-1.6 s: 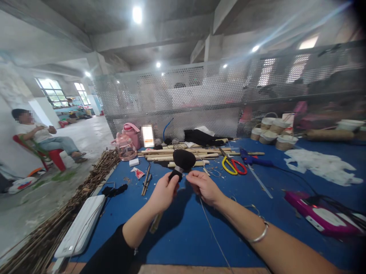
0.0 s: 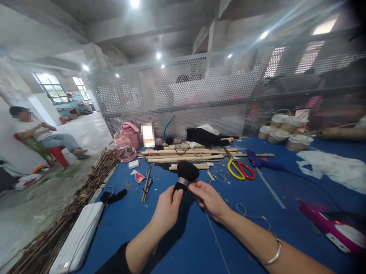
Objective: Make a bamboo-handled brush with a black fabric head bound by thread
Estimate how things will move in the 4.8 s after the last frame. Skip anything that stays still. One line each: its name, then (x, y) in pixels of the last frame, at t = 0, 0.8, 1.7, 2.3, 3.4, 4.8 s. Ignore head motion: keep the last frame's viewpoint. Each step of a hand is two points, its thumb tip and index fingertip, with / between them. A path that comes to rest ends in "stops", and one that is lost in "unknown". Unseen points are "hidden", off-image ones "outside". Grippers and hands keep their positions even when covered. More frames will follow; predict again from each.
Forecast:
bamboo-handled brush with black fabric head: (181, 186) (183, 196) (156, 173) (159, 177) (167, 181) (166, 179)
long grey thread: (213, 231) (212, 239) (210, 250) (209, 258) (214, 213) (218, 216)
left hand: (181, 189)/(184, 191) (183, 187)/(188, 204) (160, 171)/(162, 174) (164, 175)/(164, 178) (172, 181)/(173, 182) (170, 179)/(172, 177)

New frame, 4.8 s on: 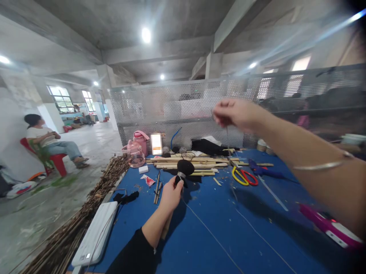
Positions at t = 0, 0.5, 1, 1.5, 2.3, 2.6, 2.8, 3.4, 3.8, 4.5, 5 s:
bamboo-handled brush with black fabric head: (178, 182) (182, 183) (187, 186) (183, 181) (183, 184) (184, 184) (187, 185) (183, 183) (189, 185) (193, 188) (188, 186)
long grey thread: (234, 194) (217, 241) (215, 238) (216, 231) (216, 220) (218, 244) (216, 239) (216, 234) (213, 229) (214, 229) (217, 230)
left hand: (182, 181)/(183, 181) (186, 185)/(187, 184) (189, 188)/(190, 183) (186, 184)/(186, 179) (187, 185)/(186, 180) (188, 186)/(188, 181) (189, 188)/(191, 184) (186, 185)/(186, 178) (188, 191)/(187, 180) (193, 193)/(192, 182) (189, 190)/(188, 178)
right hand: (213, 112)/(218, 117) (200, 198)/(197, 187) (190, 210)/(187, 199) unknown

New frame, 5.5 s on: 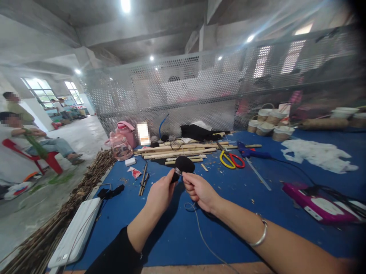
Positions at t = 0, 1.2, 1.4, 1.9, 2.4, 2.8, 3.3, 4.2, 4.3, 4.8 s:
bamboo-handled brush with black fabric head: (176, 176) (181, 173) (183, 178) (171, 170) (179, 180) (177, 175) (177, 174) (178, 177) (180, 180) (168, 173)
long grey thread: (197, 218) (197, 216) (197, 216) (200, 214) (200, 215) (200, 214) (201, 210) (206, 215) (207, 219) (209, 218)
left hand: (173, 182)/(174, 170) (178, 170)/(175, 164) (186, 184)/(182, 173) (172, 174)/(174, 170) (178, 178)/(179, 186) (177, 180)/(173, 166) (175, 182)/(175, 167) (180, 180)/(173, 168) (184, 185)/(177, 173) (171, 175)/(170, 176)
right hand: (182, 174)/(189, 183) (181, 171)/(188, 177) (181, 172)/(187, 177) (183, 170)/(191, 180) (187, 176)/(189, 177) (180, 173)/(182, 177) (180, 172)/(187, 180) (180, 172)/(187, 177) (180, 172)/(186, 177) (182, 172)/(190, 179)

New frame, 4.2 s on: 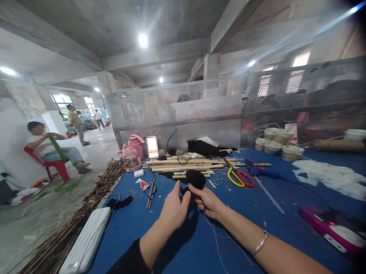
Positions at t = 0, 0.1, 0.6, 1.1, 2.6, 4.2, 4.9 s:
bamboo-handled brush with black fabric head: (186, 191) (188, 194) (176, 186) (188, 197) (185, 197) (158, 191) (160, 191)
long grey thread: (215, 234) (216, 239) (219, 237) (217, 237) (220, 245) (245, 249) (225, 216)
left hand: (188, 194)/(181, 182) (192, 199)/(185, 187) (179, 188)/(178, 190) (188, 192)/(191, 202) (187, 194)/(189, 200) (156, 174)/(160, 178) (156, 174)/(160, 179)
right hand: (188, 186)/(194, 192) (188, 186)/(194, 192) (190, 186)/(198, 194) (194, 188)/(195, 194) (192, 188)/(197, 193) (268, 221)/(293, 248) unknown

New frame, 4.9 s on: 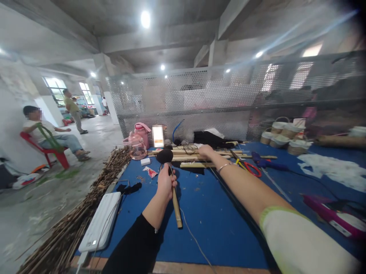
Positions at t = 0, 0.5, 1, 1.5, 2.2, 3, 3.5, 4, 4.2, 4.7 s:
bamboo-handled brush with black fabric head: (171, 179) (171, 178) (173, 178) (201, 174) (199, 182) (200, 175) (200, 175) (200, 180) (201, 182) (195, 174)
long grey thread: (244, 203) (231, 182) (280, 239) (243, 224) (214, 213) (213, 213) (217, 214) (213, 215) (213, 215) (224, 218)
left hand: (167, 162)/(171, 167) (168, 163)/(172, 167) (178, 163)/(180, 169) (208, 172)/(205, 166) (200, 169)/(205, 181) (197, 180)/(196, 169) (203, 179)/(198, 177) (199, 184)/(196, 177) (201, 190)/(199, 177) (199, 179)/(197, 178)

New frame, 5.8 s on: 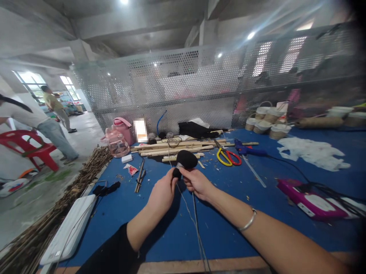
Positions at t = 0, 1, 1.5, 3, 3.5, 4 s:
bamboo-handled brush with black fabric head: (177, 174) (174, 181) (177, 175) (166, 174) (138, 172) (143, 172)
long grey thread: (196, 219) (206, 224) (204, 223) (207, 225) (201, 226) (197, 228)
left hand: (176, 179)/(177, 170) (173, 178)/(174, 184) (177, 186)/(176, 170) (171, 169)/(171, 173) (132, 157)/(139, 160) (137, 158)/(144, 160)
right hand: (179, 168)/(184, 176) (180, 174)/(184, 175) (178, 171)/(184, 178) (174, 175)/(180, 183) unknown

